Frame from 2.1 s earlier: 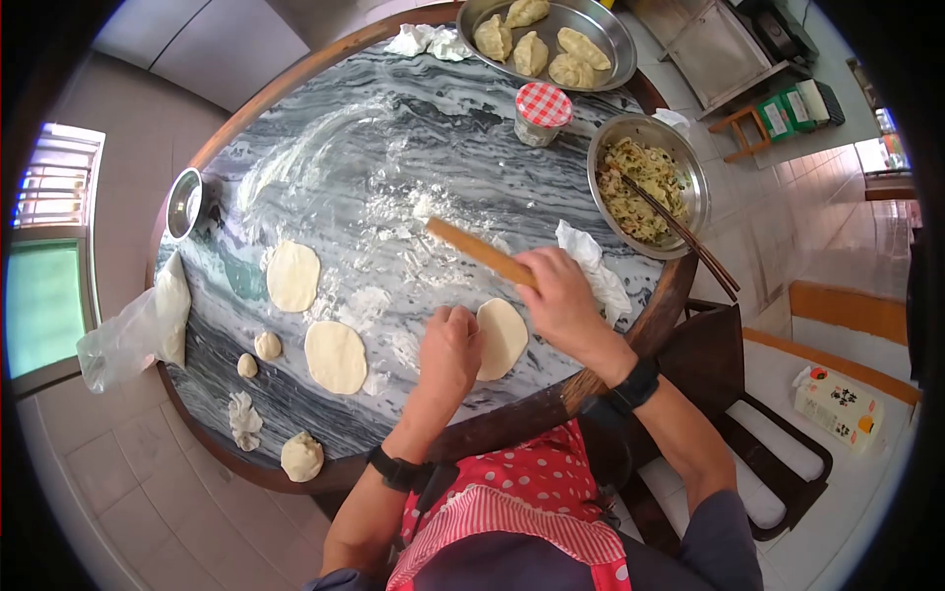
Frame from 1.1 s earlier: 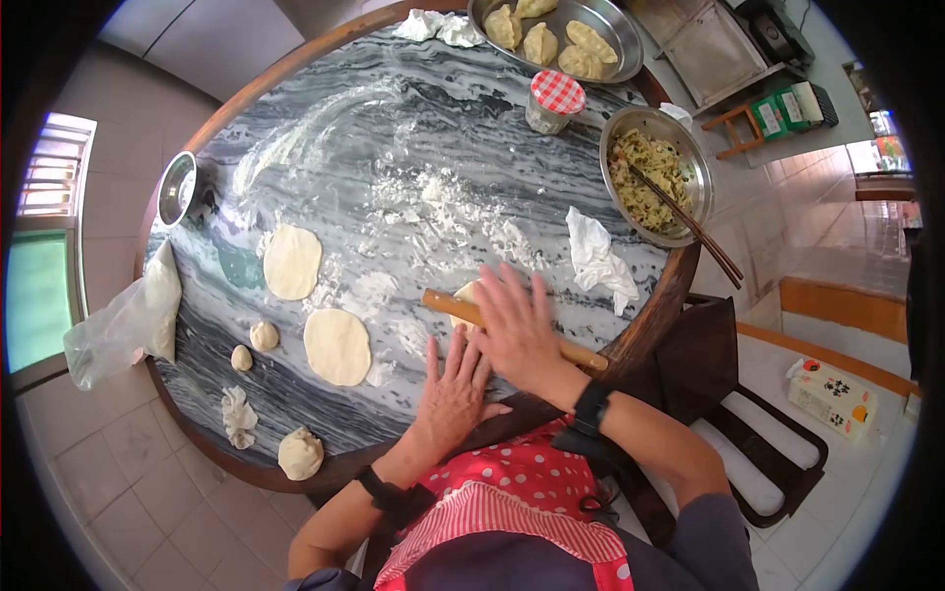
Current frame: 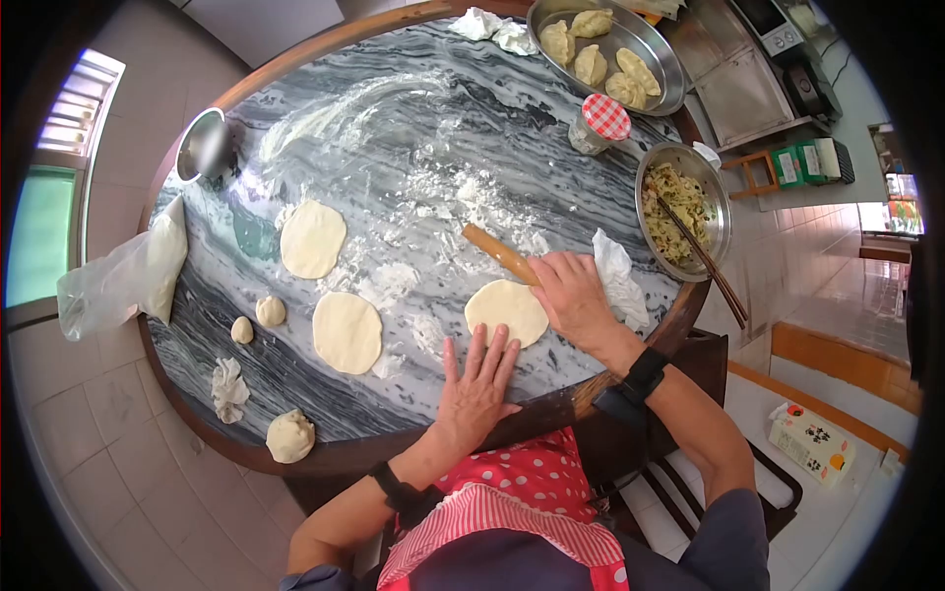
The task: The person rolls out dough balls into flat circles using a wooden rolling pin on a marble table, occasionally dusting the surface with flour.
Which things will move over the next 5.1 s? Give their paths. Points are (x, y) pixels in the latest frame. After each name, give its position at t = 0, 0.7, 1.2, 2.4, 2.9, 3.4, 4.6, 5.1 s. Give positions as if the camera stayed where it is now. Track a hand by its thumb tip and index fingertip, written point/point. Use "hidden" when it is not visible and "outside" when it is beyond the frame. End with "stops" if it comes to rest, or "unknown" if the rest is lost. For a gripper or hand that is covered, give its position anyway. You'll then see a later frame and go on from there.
wooden rolling pin: (534, 275) (524, 324) (523, 267) (586, 241) (546, 265) (482, 266) (509, 182) (512, 257)
flat dough circle: (506, 315) (498, 313) (502, 310) (453, 266) (486, 251) hidden (488, 247) (470, 293)
left hand: (515, 411)/(514, 343) (521, 415)/(512, 350) (523, 416)/(515, 348) (454, 266)/(457, 249) (498, 331)/(478, 273) (503, 351)/(469, 288) (470, 246)/(454, 224) (447, 325)/(438, 308)
right hand: (535, 295)/(531, 261) (506, 345)/(502, 318) (467, 237)/(449, 187) (593, 293)/(599, 278) (572, 304)/(580, 277) (443, 270)/(432, 228) (531, 219)/(542, 195) (538, 284)/(545, 258)

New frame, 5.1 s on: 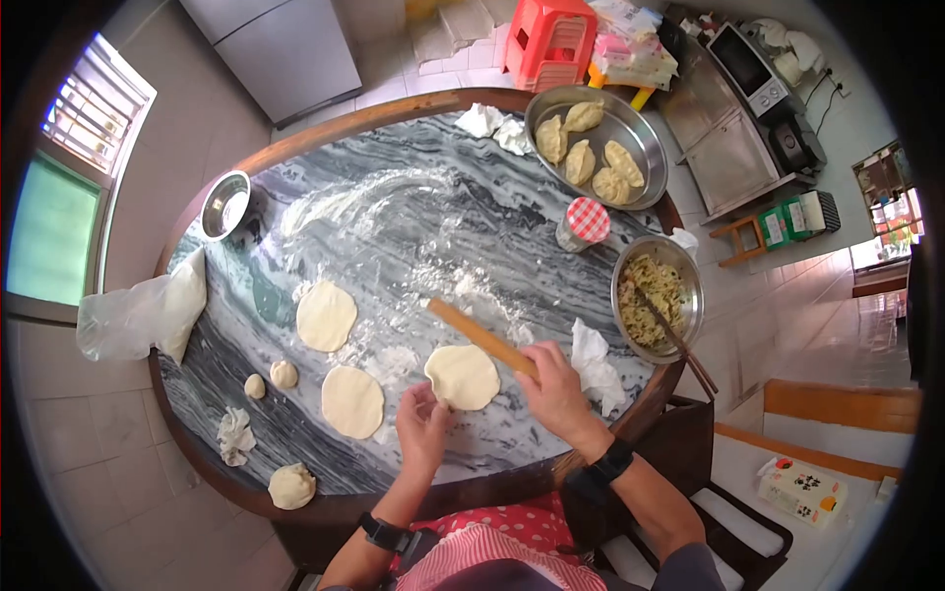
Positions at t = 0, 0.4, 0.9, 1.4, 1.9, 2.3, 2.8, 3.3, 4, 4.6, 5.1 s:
wooden rolling pin: (499, 349) (475, 389) (479, 349) (512, 316) (532, 301) (504, 367) (490, 397) (488, 353) (531, 320) (476, 415) (474, 384)
flat dough circle: (462, 377) (458, 374) (460, 371) (467, 368) (486, 382) (477, 395) (468, 397) (474, 387) (486, 390) (455, 402) (450, 401)
left hand: (442, 402)/(435, 387) (463, 446)/(437, 397) (478, 440)/(444, 382) (449, 365)/(433, 331) (482, 369)/(480, 354) (452, 427)/(447, 399) (481, 469)/(478, 424) (478, 455)/(473, 416) (478, 382)/(474, 368) (443, 454)/(435, 420) (465, 479)/(454, 422)
right hand: (521, 372)/(528, 350) (469, 399)/(466, 365) (442, 322)/(436, 280) (505, 343)/(508, 308) (540, 335)/(548, 316) (524, 392)/(530, 369) (464, 397)/(461, 359) (457, 310)/(453, 270) (533, 337)/(538, 308) (470, 428)/(461, 397) (452, 376)/(442, 344)

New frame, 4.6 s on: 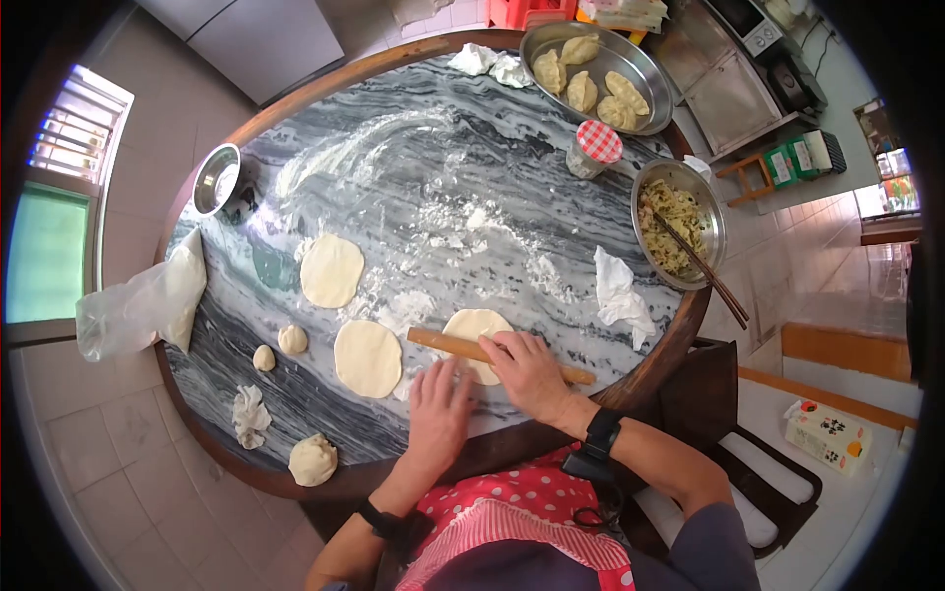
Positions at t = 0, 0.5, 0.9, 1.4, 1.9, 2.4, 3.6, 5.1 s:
wooden rolling pin: (502, 356) (497, 323) (493, 293) (501, 292) (499, 322) (498, 293) (515, 348) (540, 278)
left hand: (470, 404)/(458, 367) (495, 431)/(478, 367) (502, 437)/(495, 372) (500, 436)/(496, 373) (499, 443)/(494, 379) (495, 441)/(493, 377) (458, 401)/(449, 363) (457, 354)/(454, 334)
right hand: (497, 372)/(484, 338) (472, 318)/(458, 282) (482, 282)/(477, 242) (483, 296)/(476, 277) (443, 333)/(433, 291) (439, 279)/(429, 235) (521, 362)/(506, 333) (546, 302)/(550, 275)

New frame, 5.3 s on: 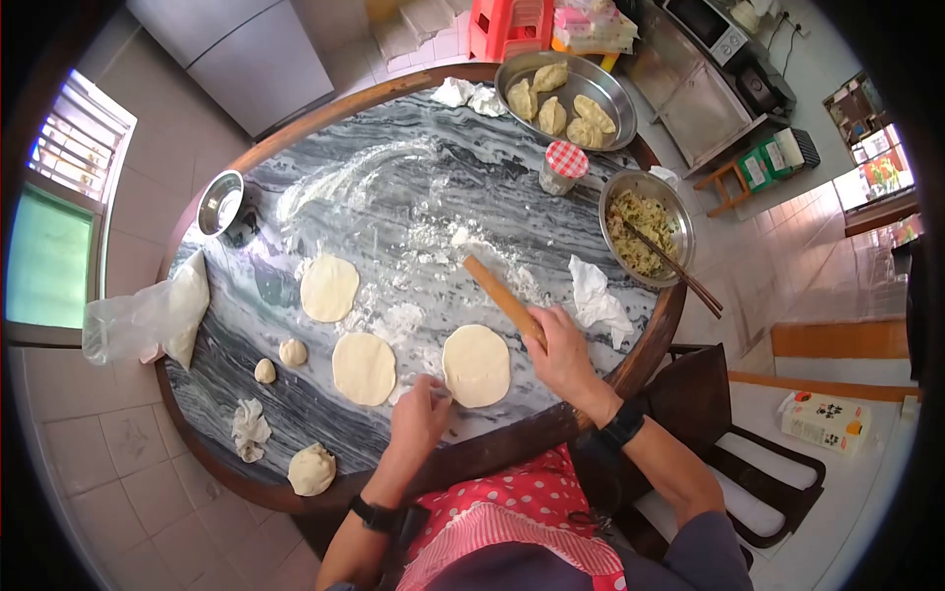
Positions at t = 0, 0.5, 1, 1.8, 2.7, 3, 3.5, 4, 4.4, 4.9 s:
wooden rolling pin: (518, 313) (488, 366) (506, 333) (521, 315) (510, 358) (512, 343) (508, 344) (504, 341) (501, 313) (506, 305)
flat dough circle: (475, 365) (473, 364) (476, 359) (496, 368) (489, 355) (489, 355) (481, 355) (481, 355) (484, 350) (496, 344)
left hand: (445, 407)/(436, 389) (479, 451)/(481, 394) (477, 392)/(478, 353) (487, 351)/(484, 349) (497, 381)/(466, 322) (508, 360)/(470, 287) (489, 431)/(476, 369) (497, 440)/(481, 375) (455, 364)/(444, 328) (471, 346)/(462, 334)
right hand: (529, 337)/(532, 309) (491, 386)/(480, 355) (502, 342)/(506, 306) (535, 337)/(536, 307) (510, 360)/(506, 328) (512, 326)/(513, 287) (493, 333)/(489, 293) (474, 342)/(463, 310) (487, 305)/(489, 270) (520, 310)/(519, 286)

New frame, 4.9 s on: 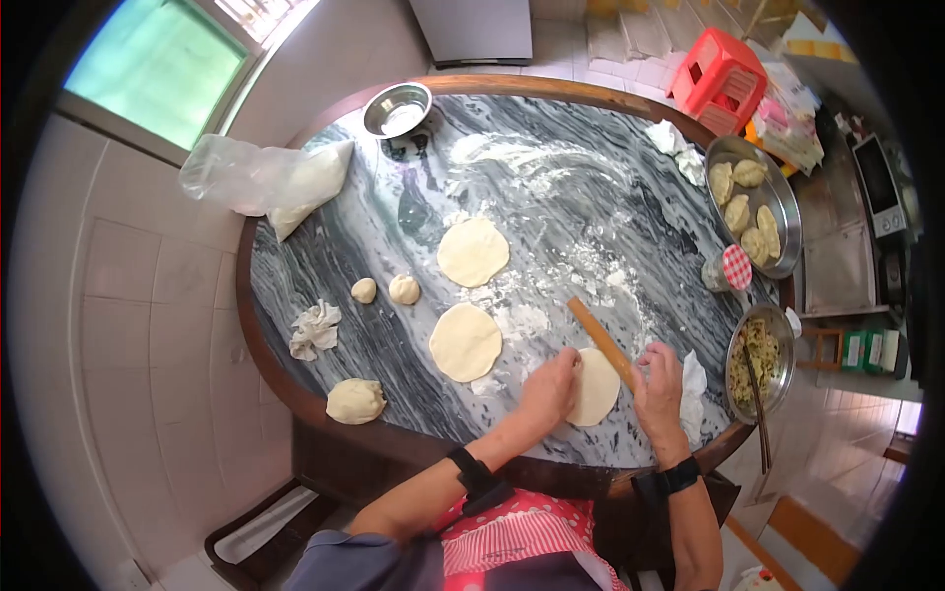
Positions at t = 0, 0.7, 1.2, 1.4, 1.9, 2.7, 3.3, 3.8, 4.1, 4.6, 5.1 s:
wooden rolling pin: (617, 359) (663, 370) (656, 387) (661, 388) (618, 379) (611, 394) (608, 392) (659, 413) (686, 434) (688, 451) (694, 441)
flat dough circle: (589, 387) (576, 352) (575, 212) stops
small piece of dough: (403, 290) (403, 290) (403, 290) (403, 290) (403, 290) (403, 290) (404, 289) (495, 344) (550, 308) hidden hidden
left hand: (573, 380)/(572, 365) (577, 339)/(579, 325) (536, 240)/(523, 232) (567, 259)/(558, 243) (560, 404)/(566, 347) (506, 416)/(509, 380) (419, 303)/(415, 282) (512, 359)/(503, 334) (553, 329)/(564, 305) (623, 343)/(638, 319) (644, 375)/(664, 361)
right hand: (630, 374)/(642, 354) (660, 389)/(668, 366) (663, 413)/(668, 394) (674, 402)/(683, 381) (623, 392)/(631, 368) (679, 421)/(692, 401) (619, 436)/(630, 414) (644, 461)/(655, 448) (659, 477)/(669, 471) (667, 494)/(678, 487) (680, 484)/(694, 474)

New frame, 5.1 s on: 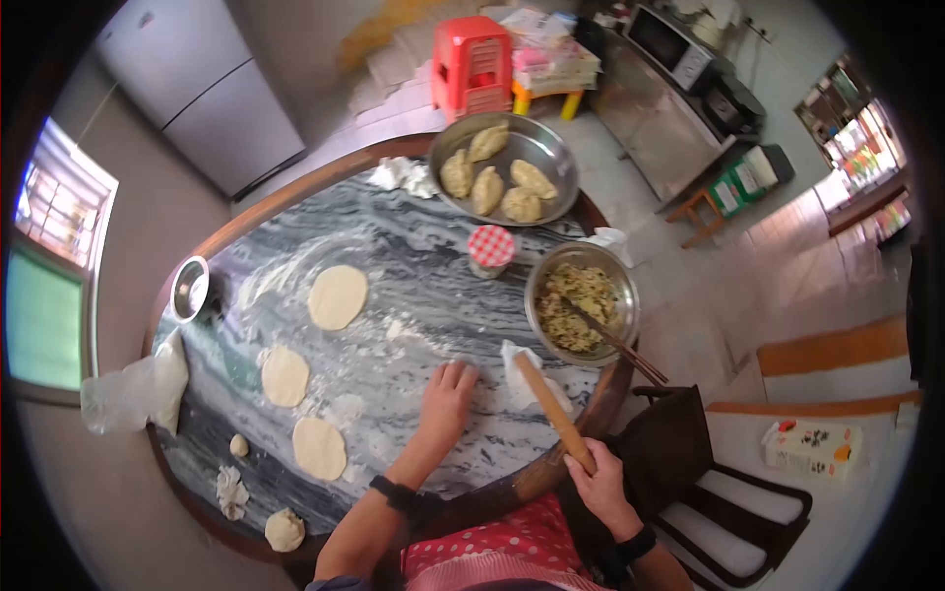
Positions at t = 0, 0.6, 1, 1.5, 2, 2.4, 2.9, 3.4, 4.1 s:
wooden rolling pin: (557, 415) (504, 396) (471, 432) (463, 413) (466, 401) (473, 366) (498, 387) (453, 435) (454, 415)
left hand: (465, 392)/(474, 370) (454, 443)/(465, 419) (412, 416)/(411, 391) (450, 376)/(432, 345) (446, 360)/(432, 327) (430, 418)/(427, 405) (456, 418)/(450, 405) (395, 439)/(376, 413) (413, 402)/(383, 377)
right hand: (567, 459)/(578, 442) (531, 439)/(542, 416) (488, 445)/(492, 428) (486, 412)/(483, 383) (484, 397)/(487, 362) (507, 412)/(514, 390) (526, 435)/(532, 417) (493, 449)/(482, 427) (474, 390)/(466, 355)

